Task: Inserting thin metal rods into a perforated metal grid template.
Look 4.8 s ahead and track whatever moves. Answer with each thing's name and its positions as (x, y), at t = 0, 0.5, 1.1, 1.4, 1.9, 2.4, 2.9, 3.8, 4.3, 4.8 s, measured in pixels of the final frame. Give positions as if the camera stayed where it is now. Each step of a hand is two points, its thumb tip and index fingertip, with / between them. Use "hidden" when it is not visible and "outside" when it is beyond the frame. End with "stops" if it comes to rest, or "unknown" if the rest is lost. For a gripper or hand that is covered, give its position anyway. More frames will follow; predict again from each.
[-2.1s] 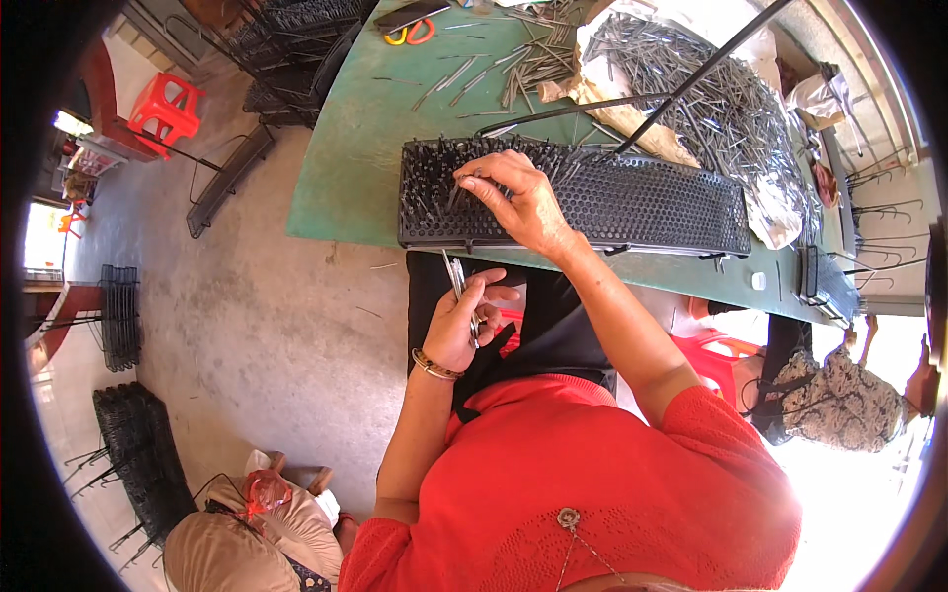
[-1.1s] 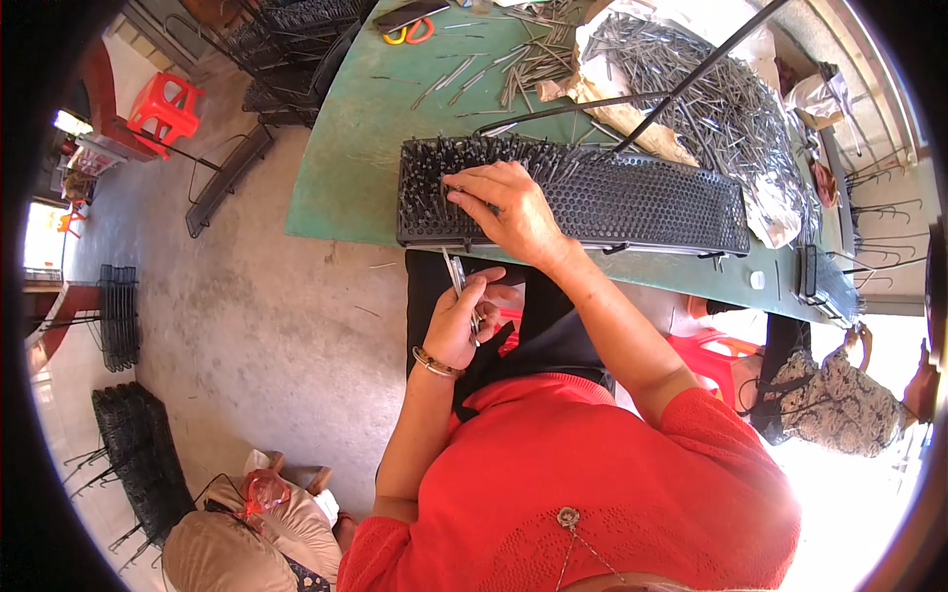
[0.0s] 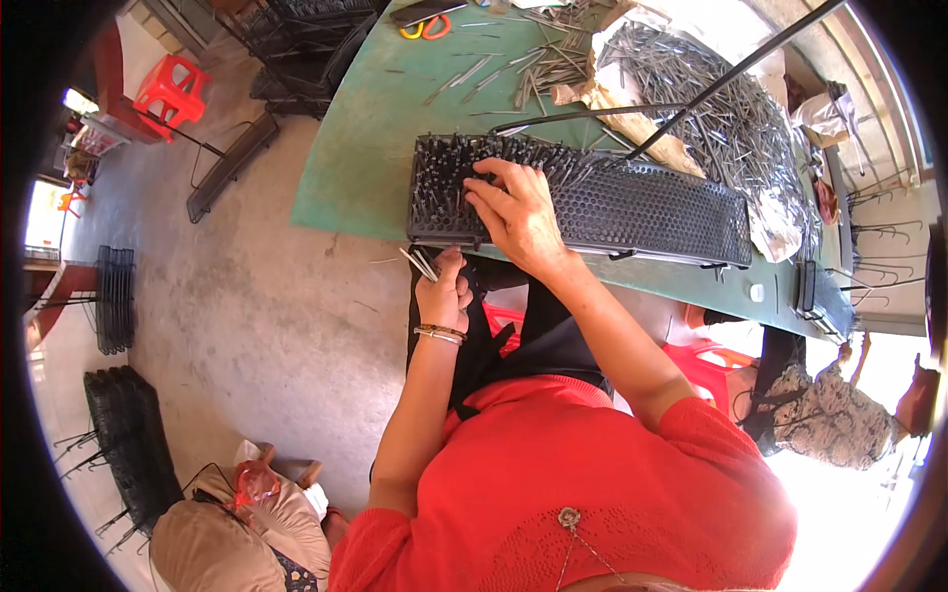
bundle of thin metal rods: (428, 269) (431, 264) (430, 265) (437, 279) (458, 289) (460, 288) (478, 276) stops
pair of thin metal rods: hidden hidden hidden hidden hidden hidden (506, 224) (495, 196) hidden hidden
left hand: (458, 255)/(457, 251) (465, 250)/(458, 251) (462, 251)/(460, 248) (455, 273)/(467, 267) (468, 282)/(489, 284) (471, 284)/(498, 276) (491, 269)/(515, 265) (487, 268)/(500, 264) stops
right hand: (476, 202)/(473, 186) (467, 202)/(469, 188) (460, 199)/(466, 192) (466, 183)/(471, 179) (467, 194)/(469, 185) (468, 212)/(467, 195) (518, 189)/(512, 190) (491, 184)/(496, 171) (490, 193)/(494, 181) (489, 232)/(492, 217)

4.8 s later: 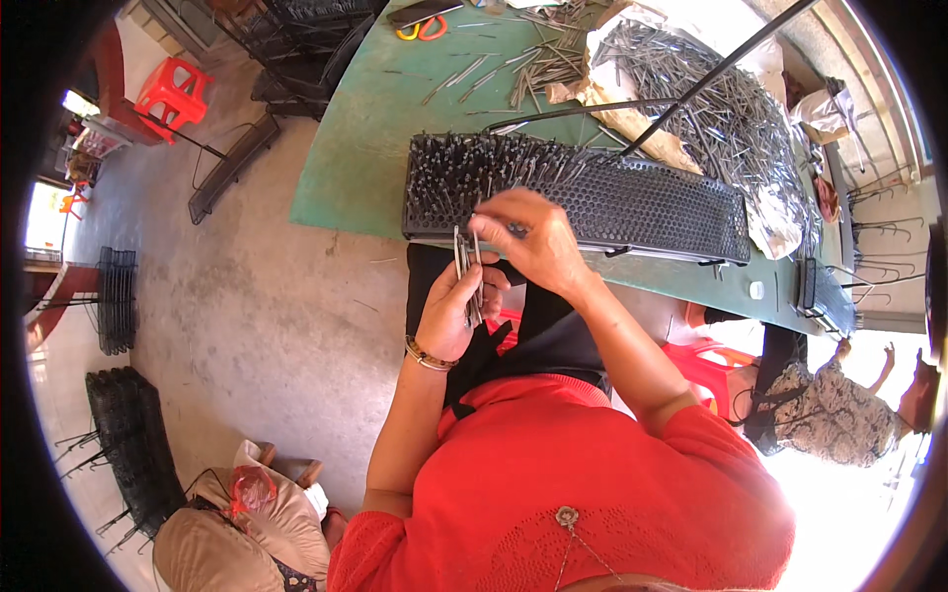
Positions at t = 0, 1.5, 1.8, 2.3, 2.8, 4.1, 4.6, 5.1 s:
bundle of thin metal rods: (465, 272) (461, 267) (466, 264) (457, 259) (459, 263) (452, 262) (458, 274) (467, 224)
thin metal rod: (477, 258) (456, 201) hidden hidden hidden hidden hidden hidden
left hand: (475, 267)/(494, 262) (467, 272)/(489, 268) (471, 270)/(495, 266) (462, 266)/(487, 262) (463, 270)/(489, 267) (455, 269)/(482, 273) (463, 283)/(489, 285) (467, 292)/(470, 272)
right hand: (482, 228)/(485, 214) (465, 199)/(464, 182) (460, 204)/(457, 191) (461, 200)/(451, 183) (458, 198)/(448, 182) (480, 227)/(471, 206) (454, 206)/(451, 181) (476, 204)/(469, 200)

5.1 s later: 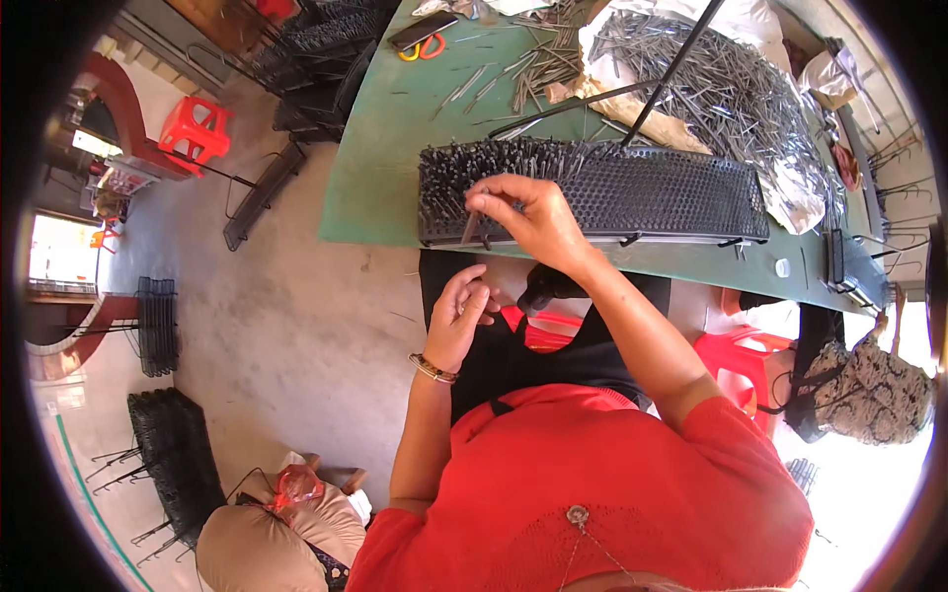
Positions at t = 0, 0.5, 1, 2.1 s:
bundle of thin metal rods: (472, 225) (460, 206) hidden hidden
left hand: (484, 289)/(487, 271) (466, 304)/(472, 291) (460, 297)/(465, 284) (412, 233)/(399, 223)
right hand: (478, 205)/(473, 202) (458, 194)/(457, 187) (451, 219)/(441, 200) (752, 224)/(764, 224)

